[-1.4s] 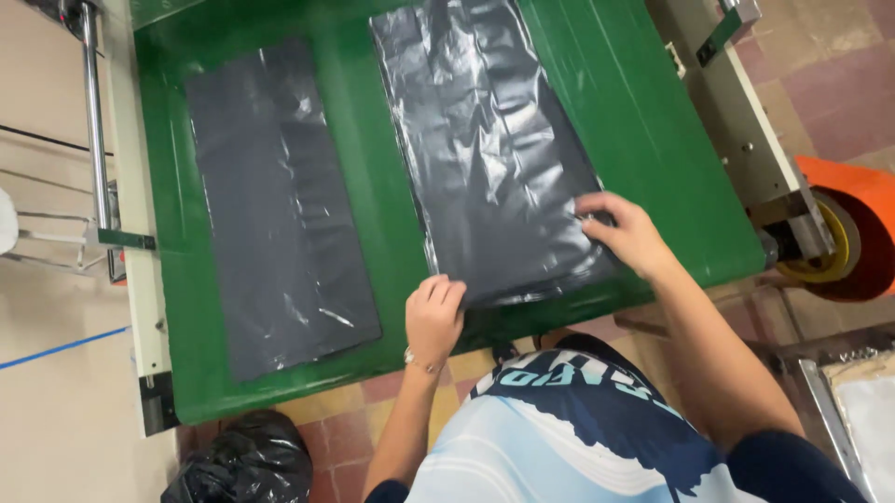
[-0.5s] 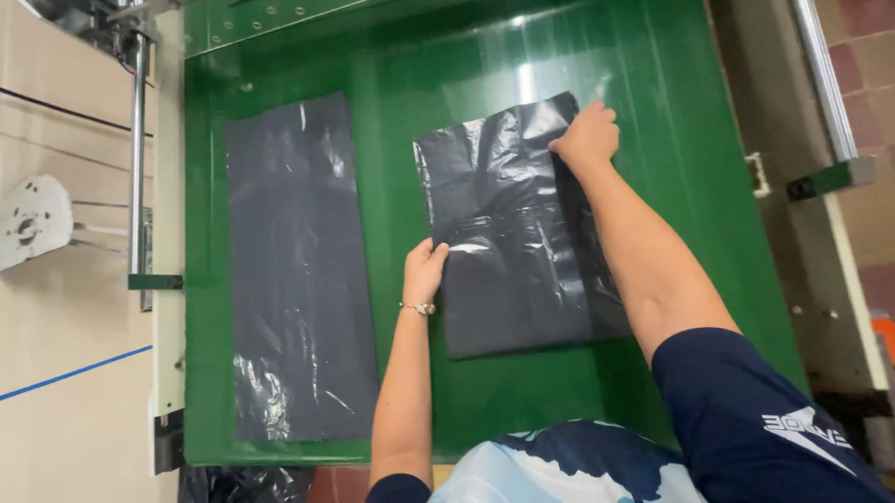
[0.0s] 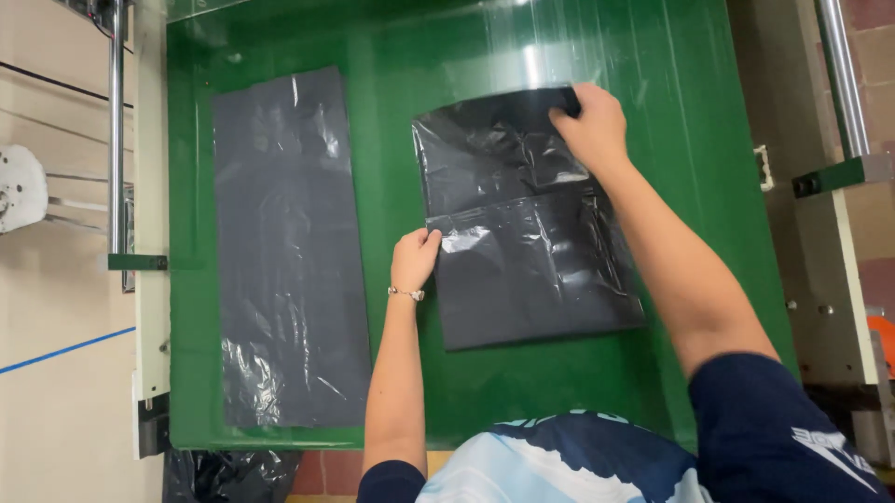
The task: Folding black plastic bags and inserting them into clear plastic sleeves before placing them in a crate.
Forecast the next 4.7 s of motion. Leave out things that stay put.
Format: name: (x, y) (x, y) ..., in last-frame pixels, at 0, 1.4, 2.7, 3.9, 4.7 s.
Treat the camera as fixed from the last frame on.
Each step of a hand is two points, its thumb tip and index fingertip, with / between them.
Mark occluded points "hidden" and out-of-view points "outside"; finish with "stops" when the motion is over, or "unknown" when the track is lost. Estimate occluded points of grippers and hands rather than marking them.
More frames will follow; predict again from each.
black plastic bag: (524, 224) (534, 274) (565, 311) (555, 318) (555, 318)
black plastic bag: (289, 249) (289, 249) (289, 249) (291, 245) (337, 230)
left hand: (438, 234)/(435, 251) (496, 359)/(476, 308) (480, 325)/(453, 316) (321, 407)/(306, 390) (214, 272)/(209, 265)
right hand: (556, 118)/(563, 110) (604, 253)/(621, 216) (585, 387)/(583, 382) (304, 378)/(292, 371) (358, 273)/(367, 260)

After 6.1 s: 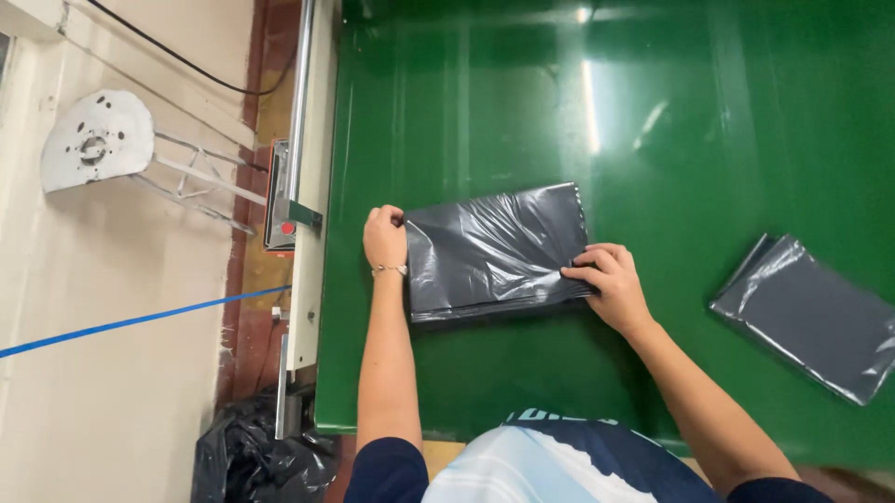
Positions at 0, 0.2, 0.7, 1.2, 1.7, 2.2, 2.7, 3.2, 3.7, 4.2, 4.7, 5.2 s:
black plastic bag: (496, 254) (497, 257) (504, 268) (503, 271) (540, 318) (554, 299) (663, 372) outside outside outside (894, 496) (814, 422)
clear plastic sleeve: hidden hidden hidden hidden hidden hidden hidden outside outside outside (728, 386) (705, 360)
left hand: (400, 220)/(400, 219) (400, 223)/(400, 221) (514, 245)/(506, 208) (473, 342)/(451, 293) (523, 330)/(523, 342) (508, 271)/(482, 273) (640, 337)/(640, 329) outside outside outside (629, 371)/(630, 368) (667, 320)/(638, 265)
right hand: (581, 281)/(564, 273) (590, 290)/(570, 282) (471, 253)/(476, 211) (545, 242)/(557, 199) (547, 391)/(526, 376) (594, 318)/(585, 320) (660, 386)/(700, 316) outside outside outside outside (839, 417)/(835, 405)

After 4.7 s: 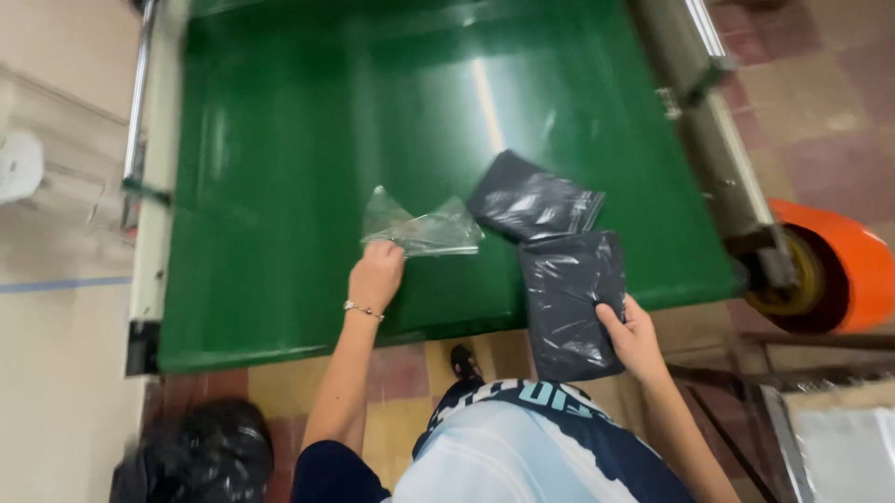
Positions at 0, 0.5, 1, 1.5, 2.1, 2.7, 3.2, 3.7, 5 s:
black plastic bag: (536, 200) (536, 200) (536, 200) (536, 200) (536, 200) (536, 200) (536, 200) (536, 200) (544, 252)
black plastic bag: (573, 305) (514, 260) (532, 255) (458, 282) (496, 284) (432, 286) (412, 278) stops
clear plastic sleeve: (420, 228) (386, 204) (412, 166) (406, 161) (364, 183) (372, 177) (371, 175) (386, 193) (394, 210)
left hand: (402, 258)/(401, 256) (410, 206)/(379, 164) (423, 169)/(405, 133) (414, 222)/(408, 213) (391, 227)/(388, 226) (423, 231)/(417, 224) (374, 240)/(364, 240) (371, 277)/(366, 273) (351, 176)/(348, 175)
right hand: (602, 306)/(599, 293) (538, 258)/(537, 250) (562, 256)/(563, 255) (487, 285)/(486, 278) (522, 292)/(521, 286) (457, 285)/(457, 270) (452, 238)/(462, 238) (463, 248)/(469, 238) (559, 258)/(564, 250)

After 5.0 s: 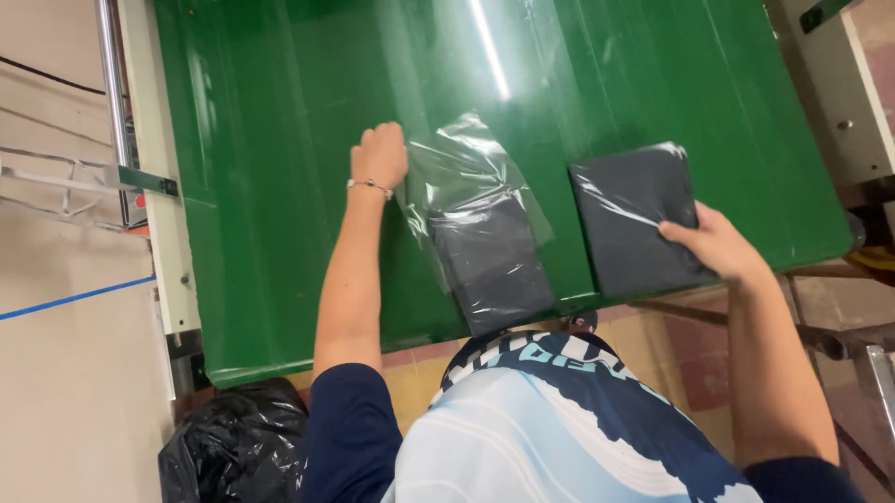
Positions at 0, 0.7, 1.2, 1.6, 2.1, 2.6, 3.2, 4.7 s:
black plastic bag: (639, 221) (489, 262) (492, 272) (529, 269) (490, 247) (469, 236) (443, 245) outside
clear plastic sleeve: (468, 189) (375, 162) (388, 163) (390, 159) (387, 151) (393, 132) (401, 141) outside
left hand: (397, 146)/(392, 145) (476, 187)/(467, 175) (500, 219)/(507, 191) (460, 206)/(453, 195) (430, 201)/(424, 198) (427, 196)/(419, 176) (451, 194)/(452, 189) (717, 439)/(725, 331)
right hand: (661, 228)/(661, 217) (521, 268)/(520, 253) (515, 270)/(544, 219) (553, 268)/(555, 248) (517, 239)/(516, 235) (497, 237)/(495, 229) (459, 236)/(465, 218) outside

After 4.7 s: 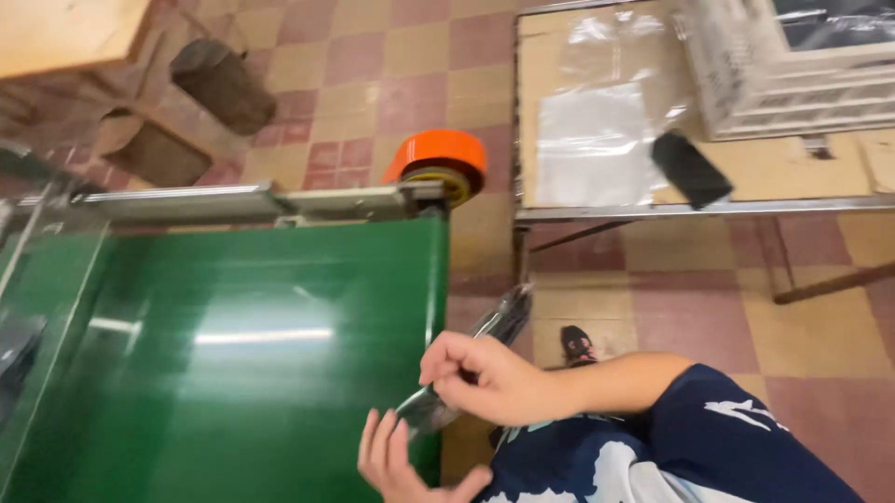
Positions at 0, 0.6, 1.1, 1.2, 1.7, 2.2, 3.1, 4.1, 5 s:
black plastic bag: (475, 349) outside outside outside outside outside hidden hidden hidden
clear plastic sleeve: (475, 349) outside outside outside outside outside hidden hidden hidden
left hand: (476, 462)/(396, 426) (696, 235)/(694, 203) outside outside (857, 13)/outside outside (543, 468)/(542, 466) outside outside
right hand: (436, 378)/(432, 383) outside outside outside outside outside (516, 355)/(513, 359) (415, 369)/(424, 349) (382, 402)/(377, 387)

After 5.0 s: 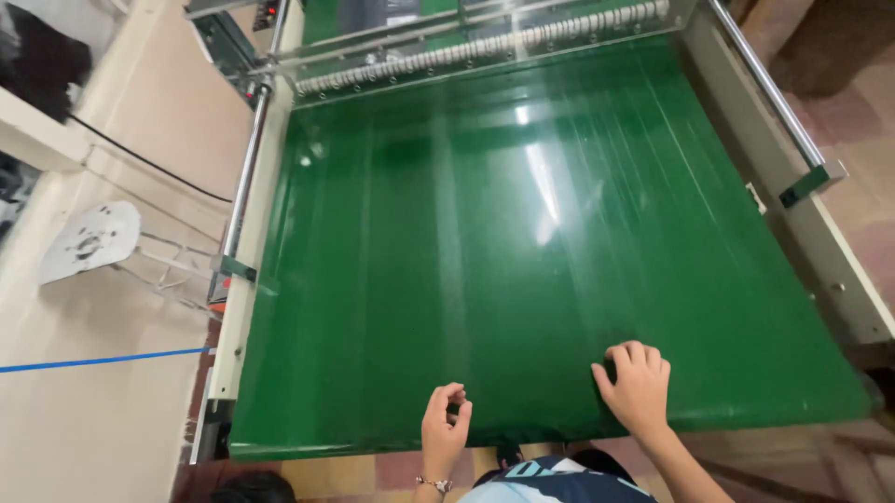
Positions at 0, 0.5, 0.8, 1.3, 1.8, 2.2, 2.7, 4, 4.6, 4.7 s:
black plastic bag: (532, 43) (532, 43) (532, 43) (532, 43) (532, 43) (560, 259) (566, 261) stops
left hand: (465, 402)/(464, 388) (466, 402)/(470, 393) (475, 405)/(478, 406) (496, 410)/(496, 411) (531, 438)/(535, 398) (535, 439)/(539, 387) (551, 430)/(540, 384) (516, 253)/(515, 254) (500, 253)/(499, 255) (503, 252)/(497, 254)
right hand: (595, 366)/(610, 358) (586, 370)/(598, 364) (596, 362)/(608, 354) (645, 337)/(663, 327) (648, 283)/(685, 282) (647, 353)/(687, 360) (645, 357)/(678, 356) (614, 187)/(641, 189) (596, 169)/(609, 159) (605, 173)/(605, 162)

